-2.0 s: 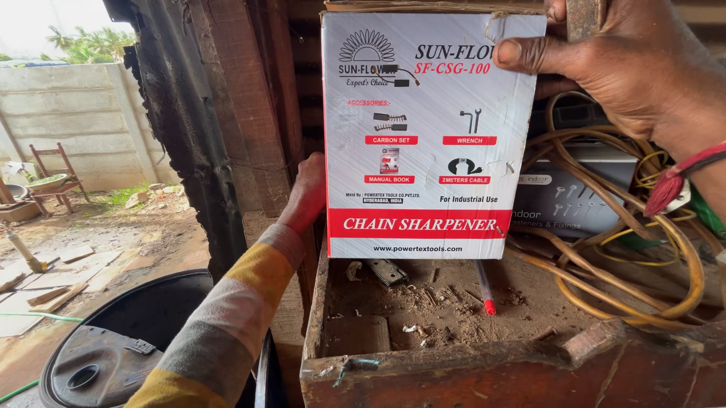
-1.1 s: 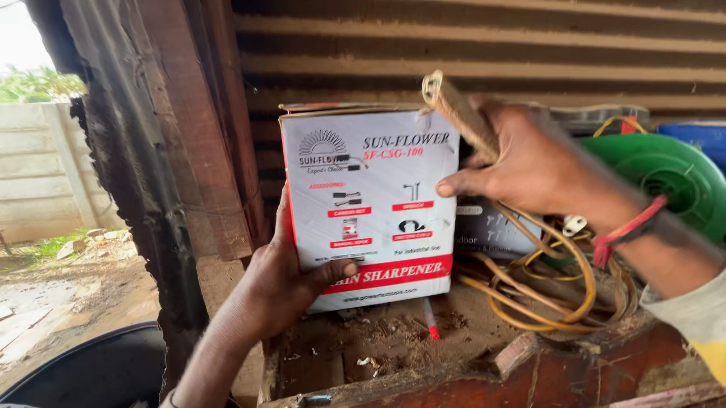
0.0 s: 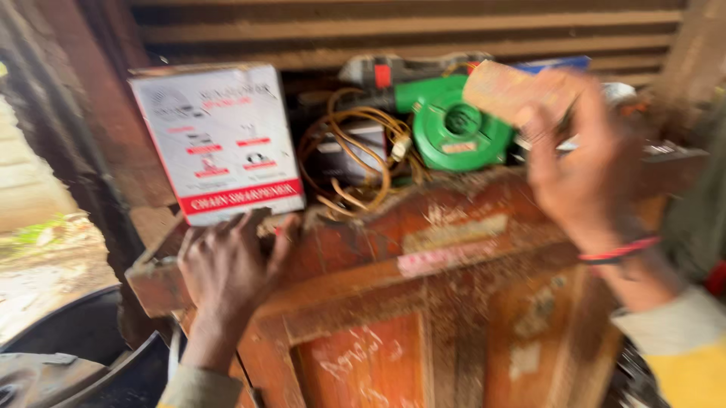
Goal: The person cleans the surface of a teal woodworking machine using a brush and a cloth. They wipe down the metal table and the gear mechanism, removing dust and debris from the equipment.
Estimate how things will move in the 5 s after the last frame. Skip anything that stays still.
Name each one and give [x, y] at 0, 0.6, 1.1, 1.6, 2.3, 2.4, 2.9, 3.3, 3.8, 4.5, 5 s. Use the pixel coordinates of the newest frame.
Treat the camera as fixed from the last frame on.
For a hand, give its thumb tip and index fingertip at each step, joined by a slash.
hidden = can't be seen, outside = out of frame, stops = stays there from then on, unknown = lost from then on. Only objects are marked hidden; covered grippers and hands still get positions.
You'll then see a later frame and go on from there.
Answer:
folded brown sandpaper with green backing: [510, 93] [387, 128] [375, 351] outside outside outside outside hidden hidden hidden hidden
left hand: [293, 214]/[259, 212] [261, 201]/[239, 170] [379, 374]/[389, 341] outside outside outside outside unknown
right hand: [501, 120]/[512, 92] [381, 152]/[379, 110] [383, 396]/[395, 341] outside outside outside unknown

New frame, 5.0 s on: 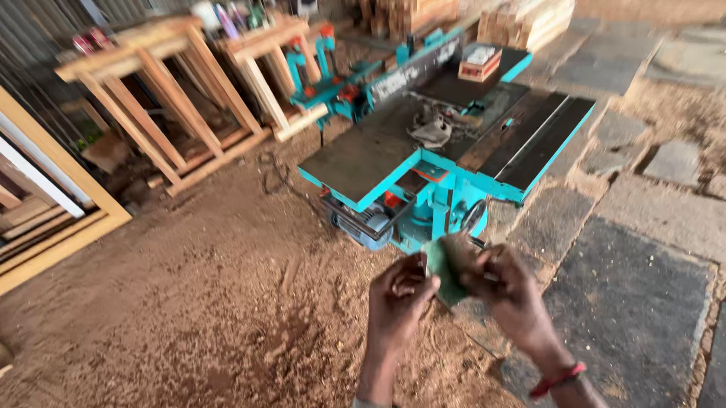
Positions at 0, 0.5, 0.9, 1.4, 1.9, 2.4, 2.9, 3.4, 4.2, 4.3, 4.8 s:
folded brown sandpaper with green backing: [451, 267] [473, 174] [470, 157] [448, 139] [431, 140] [430, 136] [445, 124] [450, 117] [452, 119] [455, 118] [444, 129]
left hand: [435, 282]/[426, 259] [477, 173]/[456, 168] [469, 149]/[450, 145] [436, 134]/[430, 139] [422, 133]/[412, 138] [429, 138]/[416, 128] [439, 115]/[426, 113] [445, 105]/[435, 112] [455, 111]/[444, 115] [455, 103]/[441, 108] [418, 118]/[423, 126]
right hand: [471, 277]/[476, 267] [486, 182]/[477, 169] [483, 154]/[472, 158] [460, 135]/[446, 143] [435, 151]/[429, 135] [448, 142]/[433, 136] [459, 125]/[447, 112] [458, 129]/[452, 118] [468, 121]/[465, 120] [471, 116]/[469, 126] [464, 123]/[449, 121]

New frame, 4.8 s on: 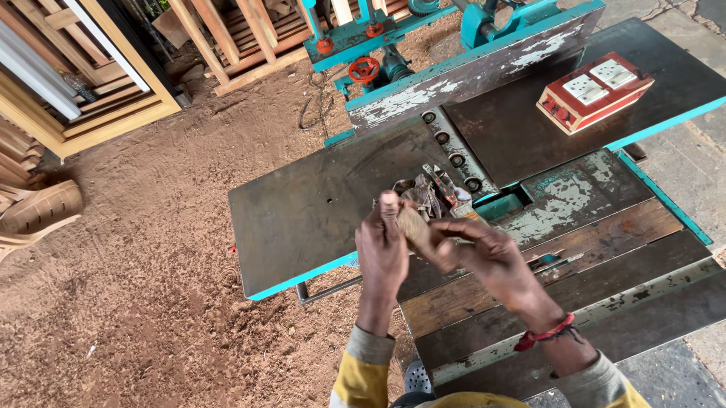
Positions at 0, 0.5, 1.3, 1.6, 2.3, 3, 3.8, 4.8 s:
folded brown sandpaper with green backing: [422, 235] [411, 258] [328, 148] [322, 192] [359, 158] [405, 153] [446, 209] [440, 195]
crumpled grey cloth: [420, 195] [420, 195] [408, 206] [405, 189] [432, 211] [508, 238] [509, 230] [515, 221]
paintbrush with tan bristles: [461, 204] [461, 204] [469, 211] [468, 197] [487, 232] [538, 299] [543, 290] [551, 282]
left hand: [389, 204]/[408, 202] [418, 265]/[407, 248] [347, 156]/[333, 137] [339, 208]/[330, 184] [367, 181]/[373, 153] [405, 177]/[418, 154] [425, 218]/[450, 199] [427, 212]/[443, 192]
right hand: [450, 249]/[435, 226] [438, 271]/[428, 253] [402, 207]/[414, 175] [401, 194]/[409, 165] [437, 218]/[430, 193] [517, 243]/[523, 224] [516, 241]/[525, 220] [515, 227]/[535, 205]

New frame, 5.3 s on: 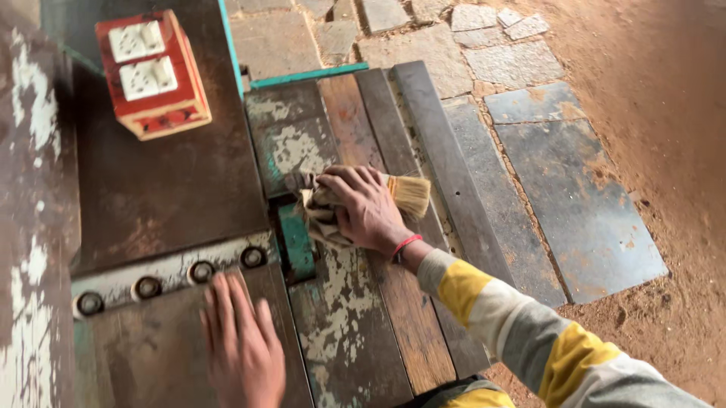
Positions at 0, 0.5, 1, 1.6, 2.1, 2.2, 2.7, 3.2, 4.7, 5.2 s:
folded brown sandpaper with green backing: [229, 288] [192, 310] [229, 367] [185, 357] [142, 355] [93, 349] [205, 310] [128, 333] [258, 288] [158, 314]
left hand: [267, 308]/[236, 284] [241, 332]/[203, 313] [265, 369]/[230, 348] [245, 370]/[194, 350] [182, 357]/[136, 339] [181, 349]/[134, 334] [218, 328]/[193, 293] [180, 330]/[136, 312] [289, 300]/[261, 275] [189, 323]/[156, 303]

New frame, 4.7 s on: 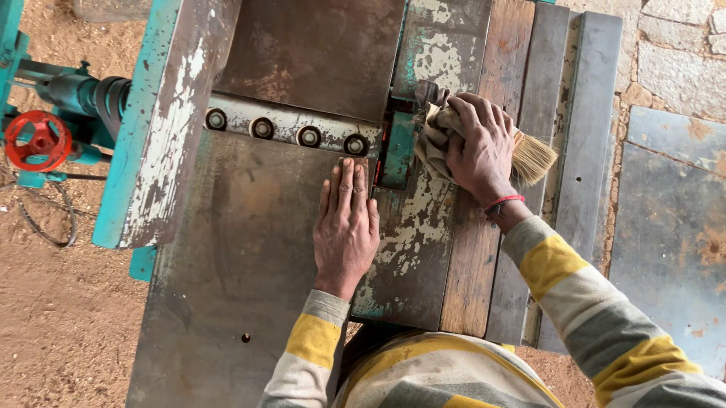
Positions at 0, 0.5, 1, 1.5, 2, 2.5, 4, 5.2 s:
folded brown sandpaper with green backing: [352, 175] [265, 152] [335, 210] [351, 222] [376, 182] [402, 196] [430, 187] [436, 186]
crumpled grey cloth: [445, 136] [446, 132] [445, 136] [442, 142] [442, 142] [435, 142] [464, 65] [481, 57]
paintbrush with tan bristles: [523, 152] [528, 152] [528, 155] [533, 155] [538, 150] [537, 142] [573, 44] [551, 57]
left hand: [373, 200]/[359, 164] [285, 173]/[266, 142] [343, 240]/[346, 200] [363, 247]/[362, 211] [389, 214]/[388, 179] [430, 214]/[419, 178] [458, 193]/[440, 159] [431, 189]/[415, 174]
right hand: [458, 138]/[453, 99] [458, 135]/[457, 99] [460, 143]/[456, 104] [460, 139]/[458, 100] [457, 141]/[455, 98] [454, 141]/[452, 96] [493, 62]/[476, 29] [440, 188]/[434, 177]

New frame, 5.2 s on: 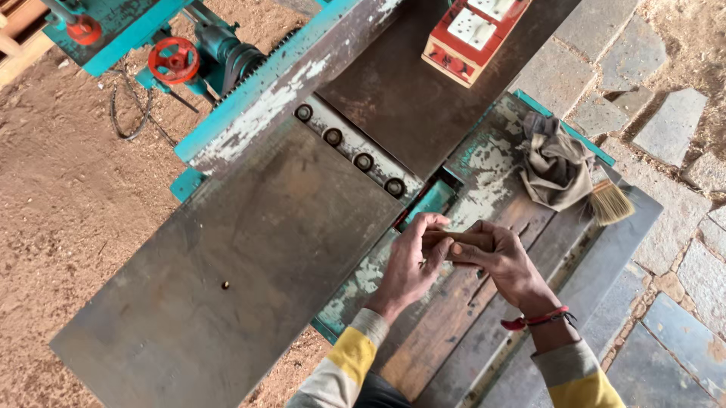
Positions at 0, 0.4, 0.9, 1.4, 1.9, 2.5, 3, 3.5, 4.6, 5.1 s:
folded brown sandpaper with green backing: [456, 241] [445, 139] [359, 88] [383, 116] [374, 105] [375, 109] [392, 120] [387, 86] [420, 96] [370, 102]
left hand: [450, 239]/[444, 222] [356, 143]/[344, 114] [344, 133]/[338, 102] [345, 138]/[341, 103] [340, 149]/[338, 106] [339, 151]/[342, 107] [349, 153]/[347, 114] [345, 158]/[347, 118] [352, 157]/[353, 123] [345, 160]/[350, 122]
right hand: [458, 245]/[459, 236] [444, 156]/[436, 129] [366, 112]/[352, 81] [398, 146]/[379, 109] [379, 136]/[362, 101] [383, 139]/[366, 107] [400, 147]/[385, 109] [388, 116]/[385, 86] [414, 121]/[411, 104] [377, 130]/[366, 106]

